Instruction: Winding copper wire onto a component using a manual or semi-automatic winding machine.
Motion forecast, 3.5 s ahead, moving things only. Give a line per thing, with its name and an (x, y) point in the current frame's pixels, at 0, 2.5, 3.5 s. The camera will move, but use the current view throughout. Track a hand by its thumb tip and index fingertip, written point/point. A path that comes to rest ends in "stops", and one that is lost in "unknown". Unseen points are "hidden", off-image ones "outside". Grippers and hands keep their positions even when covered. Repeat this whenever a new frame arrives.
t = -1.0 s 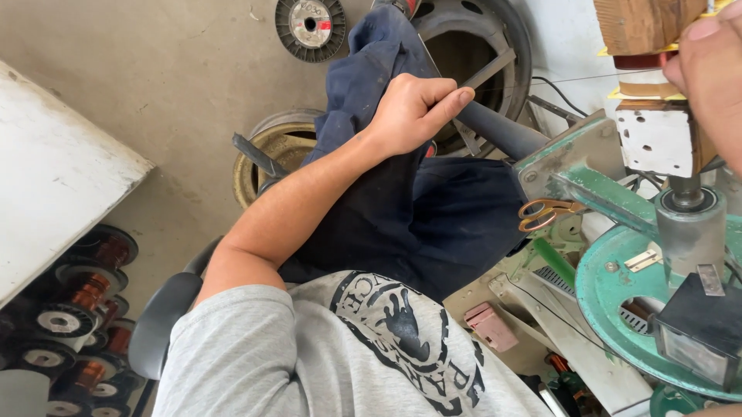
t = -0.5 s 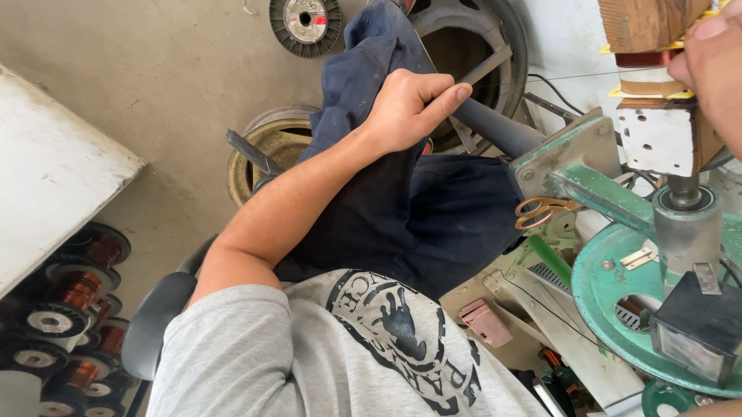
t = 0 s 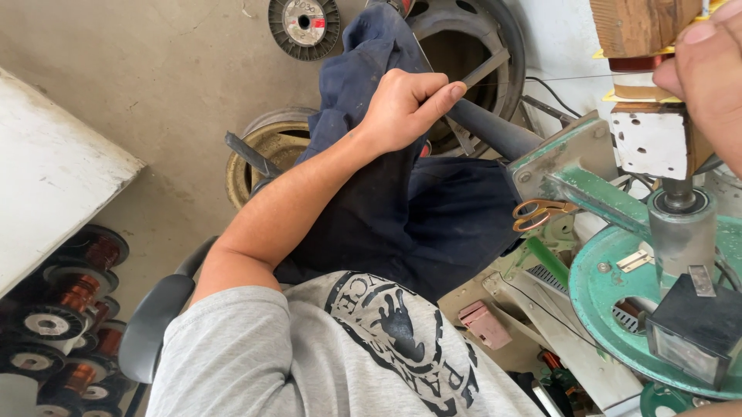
wooden winding form with copper coil: hidden (643, 74) (670, 71)

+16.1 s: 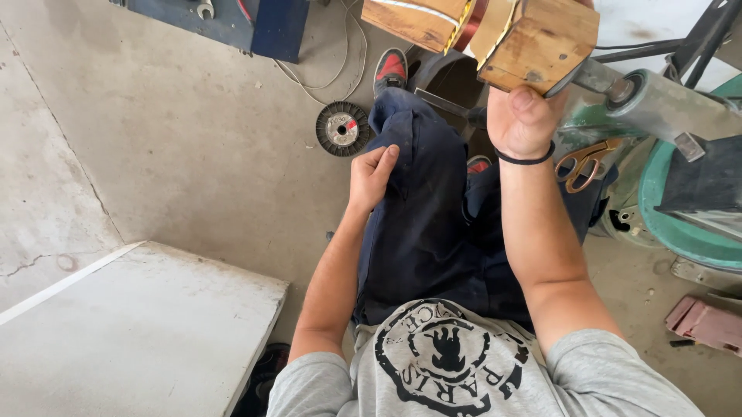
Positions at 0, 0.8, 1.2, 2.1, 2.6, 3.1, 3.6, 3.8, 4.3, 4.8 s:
wooden winding form with copper coil: (481, 29) (483, 28) (485, 34) (475, 37) (470, 31) (466, 35) (485, 36) stops
left hand: (396, 147)/(374, 172) (398, 146)/(375, 170) (391, 147)/(370, 172) (393, 148)/(373, 173) (392, 148)/(373, 175) (392, 150)/(372, 175) (393, 153)/(372, 178) (392, 156)/(372, 177) (375, 177)/(361, 195) (371, 113)/(378, 86)
right hand: (516, 91)/(549, 35) (627, 317)/(609, 291) outside outside outside outside unknown

